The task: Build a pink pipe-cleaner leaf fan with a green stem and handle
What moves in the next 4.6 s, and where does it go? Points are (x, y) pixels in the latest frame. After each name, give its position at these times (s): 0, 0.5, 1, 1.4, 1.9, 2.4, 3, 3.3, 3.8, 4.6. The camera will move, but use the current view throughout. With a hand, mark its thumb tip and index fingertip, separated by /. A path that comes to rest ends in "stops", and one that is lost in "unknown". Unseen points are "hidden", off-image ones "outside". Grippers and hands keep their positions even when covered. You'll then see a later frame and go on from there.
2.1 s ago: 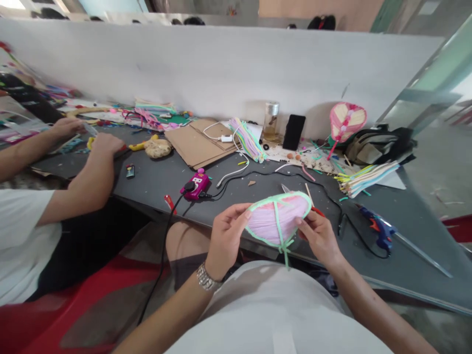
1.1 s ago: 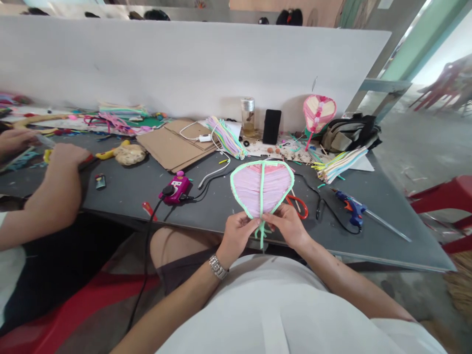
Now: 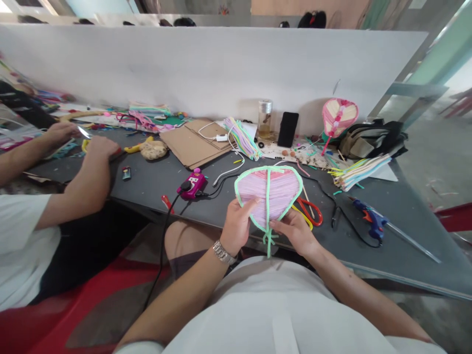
pink pipe-cleaner leaf fan with green rim and stem: (268, 195) (271, 197) (271, 207) (274, 208) (275, 210) (272, 212) (278, 211) (277, 215) (275, 216) (273, 219)
left hand: (264, 199)/(265, 192) (272, 209)/(271, 198) (262, 182)/(264, 180) (263, 193)/(266, 195) (262, 196)/(262, 200) (255, 201)/(252, 206) (251, 210)/(249, 212) (248, 213)/(250, 218) (250, 210)/(252, 211) (261, 206)/(261, 209)
right hand: (268, 224)/(272, 221) (296, 200)/(295, 200) (298, 195)/(302, 203) (296, 193)/(300, 201) (292, 192)/(297, 198) (289, 193)/(296, 200) (296, 194)/(300, 198) (296, 199)/(300, 202) (295, 201)/(298, 204) (286, 201)/(291, 206)

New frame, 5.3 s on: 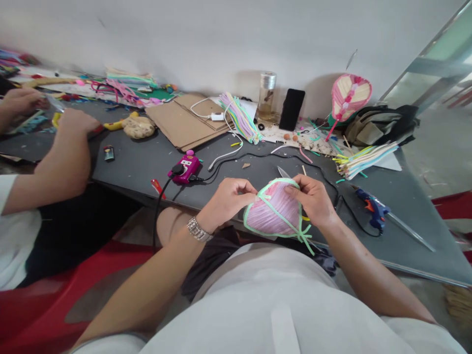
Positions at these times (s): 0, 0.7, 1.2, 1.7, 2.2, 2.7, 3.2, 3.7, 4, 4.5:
pink pipe-cleaner leaf fan with green rim and stem: (274, 209) (272, 210) (277, 219) (275, 218) (274, 218) (274, 224) (277, 220) (274, 221) stops
left hand: (258, 198)/(256, 202) (256, 200)/(254, 204) (257, 214)/(260, 217) (261, 214)/(261, 219) (260, 214)/(263, 217) (259, 215)/(260, 220) (262, 214)/(265, 219) (261, 211)/(261, 216) stops
right hand: (283, 188)/(290, 193) (283, 190)/(288, 194) (278, 222)/(275, 219) (277, 217)/(274, 215) (278, 218)/(271, 221) (275, 220)/(269, 222) (278, 219)/(271, 220) (277, 215)/(274, 215) (277, 216)/(273, 216) (275, 218)/(271, 223)

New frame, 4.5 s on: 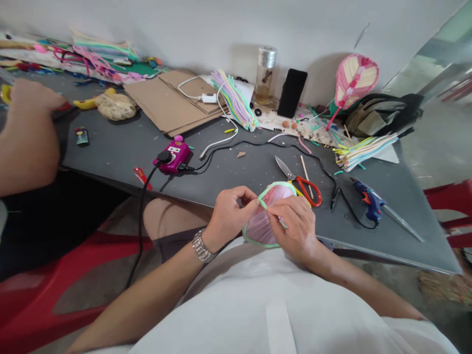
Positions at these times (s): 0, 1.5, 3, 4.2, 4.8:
pink pipe-cleaner leaf fan with green rim and stem: (270, 214) (270, 214) (273, 201) (275, 203) (272, 206)
left hand: (257, 202)/(256, 208) (255, 204)/(255, 209) (250, 200)/(248, 205) (253, 205)/(250, 210) (251, 201)/(246, 208)
right hand: (272, 212)/(269, 217) (267, 214)/(262, 219) (256, 209)/(255, 209) (260, 209)/(262, 217) (259, 211)/(257, 218)

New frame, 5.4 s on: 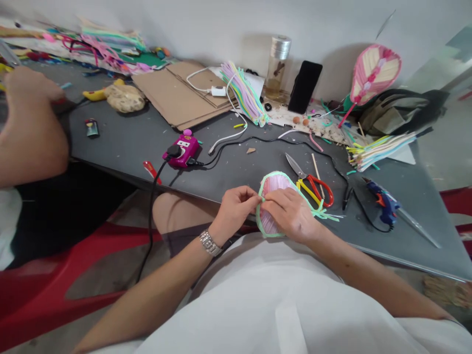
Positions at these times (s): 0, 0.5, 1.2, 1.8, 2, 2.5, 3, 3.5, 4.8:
right hand: (267, 207)/(264, 211) (266, 202)/(263, 207) (270, 201)/(265, 206) (267, 199)/(261, 201) (265, 199)/(260, 201) (261, 200)/(260, 206) (265, 198)/(260, 205) (266, 199)/(262, 200) (265, 203)/(263, 207)

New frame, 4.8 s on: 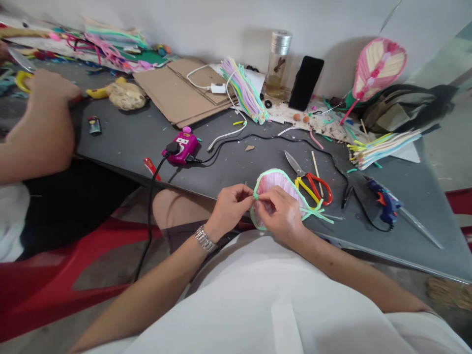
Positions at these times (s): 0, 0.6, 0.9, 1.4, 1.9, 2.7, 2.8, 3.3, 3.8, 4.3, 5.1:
pink pipe-cleaner leaf fan with green rim and stem: (276, 200) (276, 201) (277, 201) (277, 201) (276, 201) (273, 201) (272, 201) (267, 192) (262, 183) (261, 184) (264, 189)
left hand: (254, 200)/(254, 201) (253, 202)/(254, 204) (253, 203)/(253, 204) (254, 202)/(255, 204) (254, 200)/(254, 202) (257, 196)/(252, 201) (256, 196)/(251, 201) (252, 178)/(249, 182) (250, 165)/(247, 171) (251, 167)/(247, 172) (251, 179)/(251, 176)
right hand: (262, 201)/(260, 205) (262, 202)/(261, 210) (265, 202)/(259, 207) (261, 203)/(257, 209) (268, 204)/(260, 202) (274, 205)/(268, 205) (288, 202)/(281, 201) (297, 208)/(298, 205) (290, 209)/(285, 212) (289, 209)/(285, 213) (284, 196)/(283, 199)

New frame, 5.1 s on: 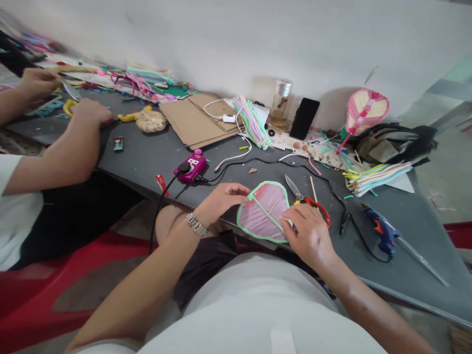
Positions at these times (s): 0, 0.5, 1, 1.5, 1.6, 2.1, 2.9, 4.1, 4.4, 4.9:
pink pipe-cleaner leaf fan with green rim and stem: (264, 211) (268, 219) (271, 221) (268, 222) (268, 222) (268, 224) (269, 228) stops
left hand: (253, 201)/(252, 197) (260, 209)/(258, 205) (262, 211)/(262, 207) (260, 211)/(258, 210) (260, 211)/(257, 210) (257, 212)/(258, 211) (258, 214)/(259, 217) (262, 221)/(256, 225) (262, 221)/(255, 224) (258, 217)/(255, 226)
right hand: (282, 219)/(282, 222) (262, 209)/(262, 209) (271, 209)/(266, 210) (265, 214)/(261, 215) (264, 215)/(260, 216) (264, 216)/(260, 221) (267, 219)/(261, 220) (260, 229)/(259, 234) (262, 228)/(260, 236) (264, 226)/(262, 230)

